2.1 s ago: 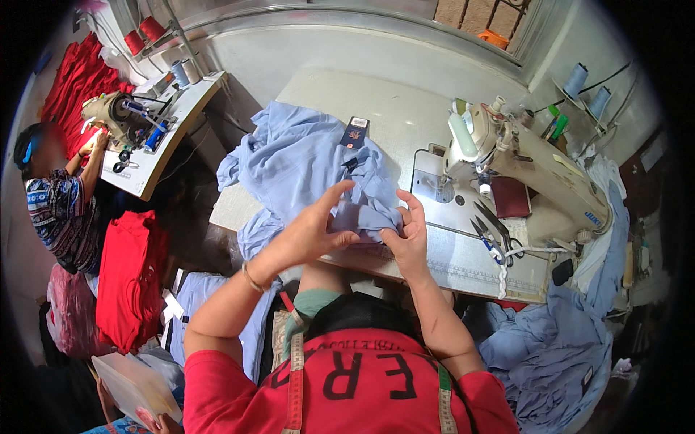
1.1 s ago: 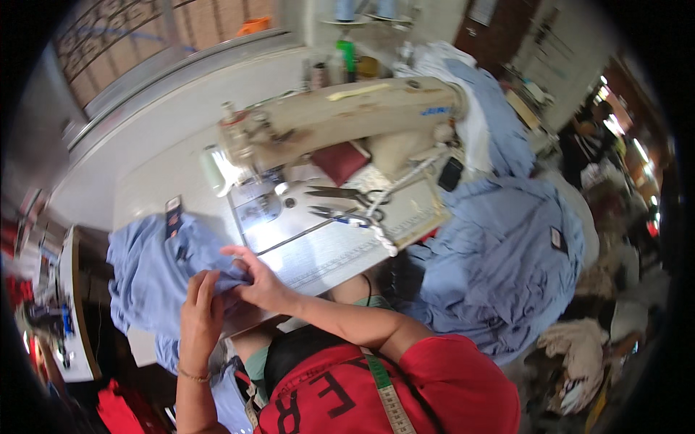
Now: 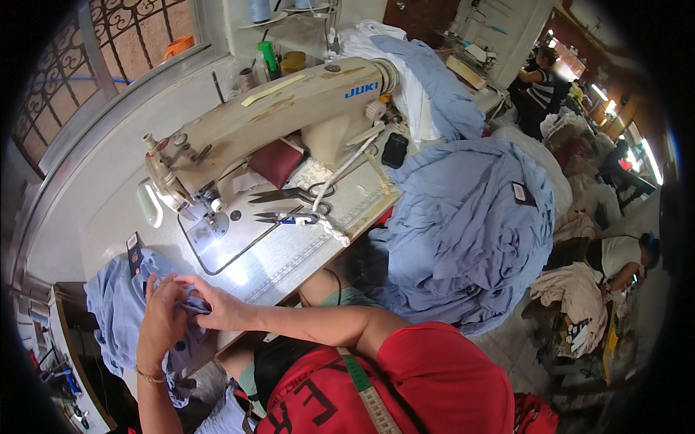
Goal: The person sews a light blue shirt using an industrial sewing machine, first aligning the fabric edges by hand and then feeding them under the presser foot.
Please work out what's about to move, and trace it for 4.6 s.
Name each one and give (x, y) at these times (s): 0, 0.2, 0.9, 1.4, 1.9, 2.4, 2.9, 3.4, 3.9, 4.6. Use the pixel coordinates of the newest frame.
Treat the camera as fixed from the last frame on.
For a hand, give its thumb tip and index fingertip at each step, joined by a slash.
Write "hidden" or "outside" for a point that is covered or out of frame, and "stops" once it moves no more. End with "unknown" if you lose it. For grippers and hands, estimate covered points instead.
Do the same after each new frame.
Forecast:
light blue shirt with hang tag: (130, 306) (133, 314) (131, 321) (131, 322) (136, 321) (106, 321) (166, 314) stops
left hand: (177, 310)/(183, 293) (185, 311)/(190, 292) (200, 314)/(193, 293) (199, 315)/(193, 295) (197, 318)/(189, 299) (139, 327)/(126, 301) (234, 248)/(229, 238) (233, 260)/(229, 246) (231, 261)/(230, 242) (235, 250)/(230, 239)
right hand: (198, 317)/(178, 275) (201, 317)/(183, 274) (209, 308)/(192, 265) (210, 309)/(191, 267) (212, 306)/(191, 267) (165, 326)/(142, 280) (255, 262)/(247, 231) (231, 231)/(234, 222) (238, 241)/(238, 236) (241, 249)/(224, 225)

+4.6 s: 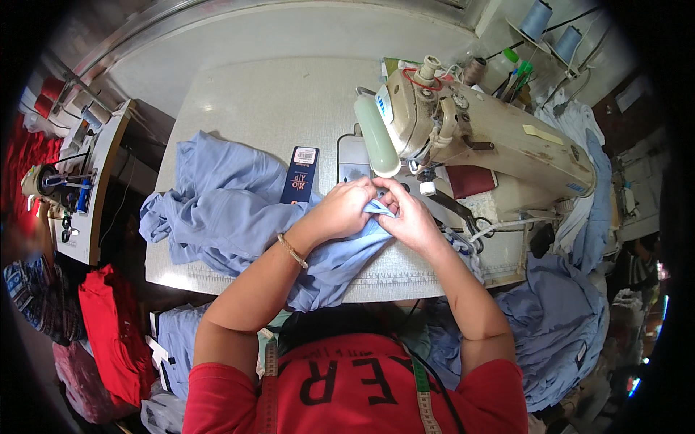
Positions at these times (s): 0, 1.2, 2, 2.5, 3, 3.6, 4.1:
left hand: (371, 214)/(373, 199) (363, 207)/(364, 194) (366, 209)/(363, 194) (366, 208)/(366, 193) (366, 207)/(363, 191) (367, 196)/(366, 183) (364, 187)/(355, 177)
right hand: (378, 218)/(377, 183) (391, 226)/(380, 212) (389, 225)/(380, 213) (392, 227)/(380, 215) (390, 226)/(377, 214) (390, 223)/(378, 213) (392, 219)/(377, 212)

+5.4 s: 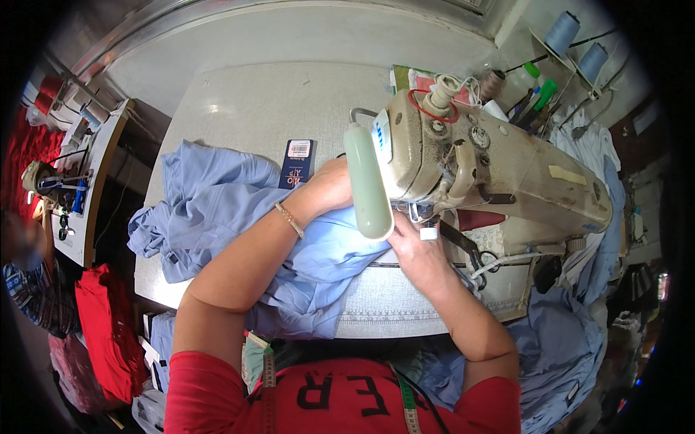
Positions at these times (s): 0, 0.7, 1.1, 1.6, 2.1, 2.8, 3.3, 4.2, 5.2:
light blue shirt with hang tag: (244, 222) (244, 228) (245, 232) (247, 233) (228, 217) (235, 228) (241, 231) (255, 230) (251, 229)
left hand: (374, 188)/(374, 176) (361, 249)/(371, 222) (353, 234)/(354, 218) (368, 255)/(366, 213) (334, 200)/(350, 189) (350, 219)/(355, 213) (367, 270)/(365, 233) (376, 241)/(365, 239) (346, 193)/(343, 201)
right hand: (397, 236)/(377, 216) (395, 236)/(380, 220) (384, 242)/(380, 220) (378, 228)/(379, 211) (383, 216)/(379, 204) (388, 226)/(384, 219) (386, 247)/(381, 239) (388, 242)/(398, 211) (389, 231)/(385, 223)

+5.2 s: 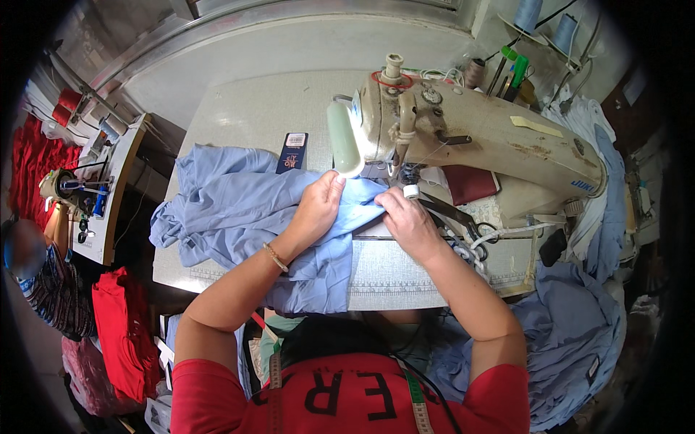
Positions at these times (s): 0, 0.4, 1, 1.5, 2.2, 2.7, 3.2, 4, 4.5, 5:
left hand: (343, 178)/(343, 187) (359, 204)/(355, 197) (352, 176)/(357, 175) (358, 184)/(364, 176) (376, 230)/(368, 212) (371, 249)/(370, 212) (371, 238)/(368, 197) stops
right hand: (386, 212)/(381, 204) (385, 224)/(378, 215) (379, 230)/(370, 220) (378, 229)/(371, 222) (400, 215)/(386, 198) (390, 219)/(374, 202) stops

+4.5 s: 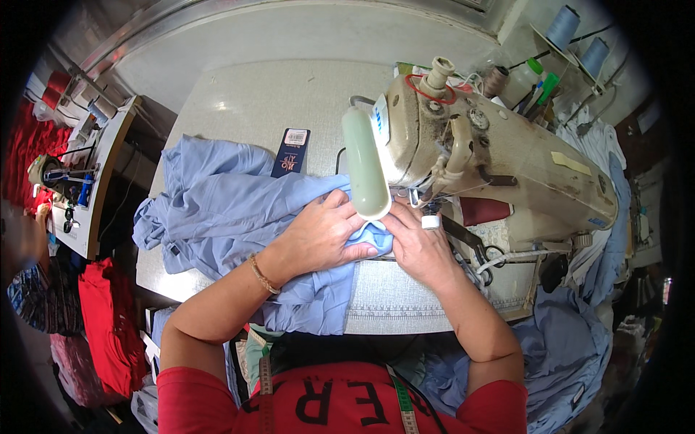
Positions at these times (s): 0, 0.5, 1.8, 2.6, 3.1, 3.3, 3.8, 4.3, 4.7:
light blue shirt with hang tag: (248, 219) (245, 221) (248, 220) (246, 219) (246, 221) (241, 226) (245, 228) (240, 203) (237, 202)
left hand: (370, 255)/(372, 211) (373, 255)/(371, 211) (373, 253)/(372, 216) (373, 255)/(373, 217) (373, 251)/(373, 214) (357, 256)/(358, 217) (357, 360)/(360, 316) (185, 226)/(168, 214) (301, 231)/(304, 222)
right hand: (396, 231)/(377, 213) (398, 231)/(379, 213) (528, 258)/(535, 238) (530, 259)/(543, 236) (526, 254)/(549, 236) (484, 264)/(498, 238) (364, 246)/(360, 228) (376, 265)/(376, 257) (380, 258)/(384, 248)

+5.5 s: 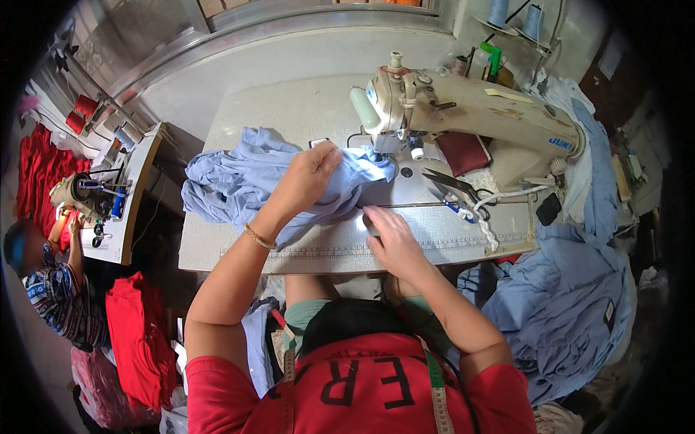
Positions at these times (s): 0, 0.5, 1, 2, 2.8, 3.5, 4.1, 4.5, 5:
light blue shirt with hang tag: (271, 184) (285, 192) (293, 196) (294, 199) (291, 193) stops
left hand: (341, 160)/(331, 164) (366, 204)/(359, 211) (367, 230)/(371, 228) (371, 201)/(361, 191) (364, 179)/(369, 168) (374, 179)/(375, 171) (373, 178)/(374, 173) (372, 183)/(375, 176) (370, 176)/(377, 169)
right hand: (370, 237)/(366, 214) (295, 259)/(290, 241) (384, 224)/(394, 203) (396, 196)/(389, 185) (384, 205)/(386, 193) (396, 204)/(386, 196) (392, 213)/(386, 204) stops

